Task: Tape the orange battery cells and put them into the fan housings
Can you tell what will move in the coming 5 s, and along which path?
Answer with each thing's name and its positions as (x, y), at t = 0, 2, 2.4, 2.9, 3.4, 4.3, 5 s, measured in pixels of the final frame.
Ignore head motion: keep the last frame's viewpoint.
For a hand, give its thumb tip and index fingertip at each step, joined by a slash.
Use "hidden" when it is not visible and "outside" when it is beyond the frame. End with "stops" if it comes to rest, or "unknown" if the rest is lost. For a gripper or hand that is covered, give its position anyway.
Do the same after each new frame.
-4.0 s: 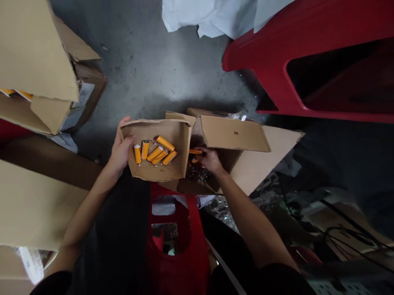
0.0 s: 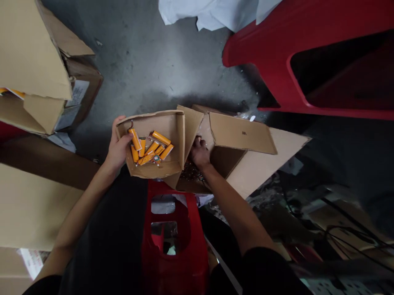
shallow cardboard tray: (153, 145) (154, 89) stops
deep cardboard box with flaps: (215, 152) (215, 152) (216, 148) (212, 152) (216, 143) (211, 151) (210, 152)
left hand: (133, 134)/(124, 120) (172, 147)/(180, 140) (177, 155)/(187, 156) (178, 159)/(185, 156) (179, 160)/(184, 153) (177, 159)/(185, 158) (176, 159)/(185, 157)
right hand: (189, 149)/(188, 141) (174, 208)/(163, 211) (180, 169)/(180, 160) (180, 166)/(177, 159) (185, 147)/(185, 143) (178, 171)/(183, 154) (181, 170)/(181, 160)

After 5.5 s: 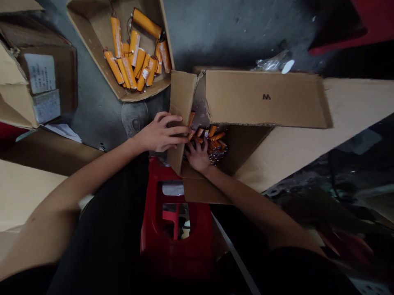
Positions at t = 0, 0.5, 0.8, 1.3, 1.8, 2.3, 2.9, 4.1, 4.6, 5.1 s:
deep cardboard box with flaps: (220, 131) (222, 129) (221, 129) (222, 124) (222, 120) (221, 123) (219, 122) (217, 123) (217, 123) (217, 119)
right hand: (184, 156)/(182, 148) (188, 148)/(188, 142) (188, 152)/(184, 138) (209, 130)/(216, 118) (207, 134)/(213, 125) (210, 141)/(216, 133) (209, 151)/(210, 146) (208, 156)/(204, 154) (211, 155)/(207, 154) (217, 152)/(219, 137)

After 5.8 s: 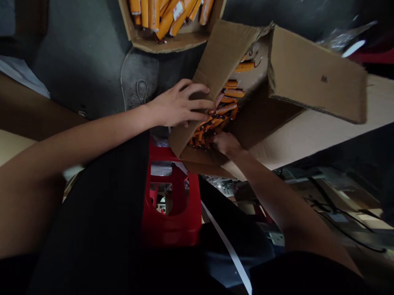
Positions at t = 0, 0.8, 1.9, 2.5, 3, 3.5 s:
deep cardboard box with flaps: (246, 100) (244, 102) (243, 103) (244, 104) (242, 104) (240, 109)
right hand: (209, 144)/(208, 141) (198, 153)/(204, 141) (198, 143)/(202, 137) (206, 138)/(208, 136) (193, 142)/(197, 138) (186, 142)/(191, 139)

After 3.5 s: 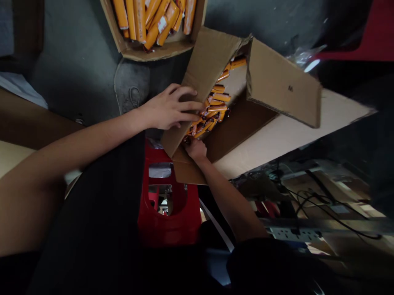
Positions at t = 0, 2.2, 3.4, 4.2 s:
deep cardboard box with flaps: (229, 108) (230, 111) (224, 113) (220, 117)
bunch of orange battery cells: (190, 141) outside stops
left hand: (184, 126)/(196, 120) (179, 117)/(189, 114) (175, 122)/(188, 121) (176, 123)/(187, 121)
right hand: (183, 142)/(188, 139) (181, 105)/(177, 84) (182, 110)/(186, 100) (184, 125)/(182, 109)

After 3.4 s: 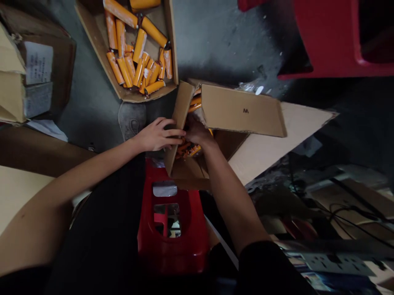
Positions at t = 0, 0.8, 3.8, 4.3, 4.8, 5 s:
deep cardboard box with flaps: (209, 135) (207, 139) (189, 136) stops
bunch of orange battery cells: hidden hidden hidden (146, 101) (112, 5) (112, 5)
left hand: (171, 145)/(181, 143) (171, 145)/(181, 143) (133, 88)/(131, 79) (106, 87)/(130, 80) (130, 102)/(136, 83) (128, 100)/(134, 84)
right hand: (177, 134)/(179, 125) (178, 147)/(176, 133) unknown

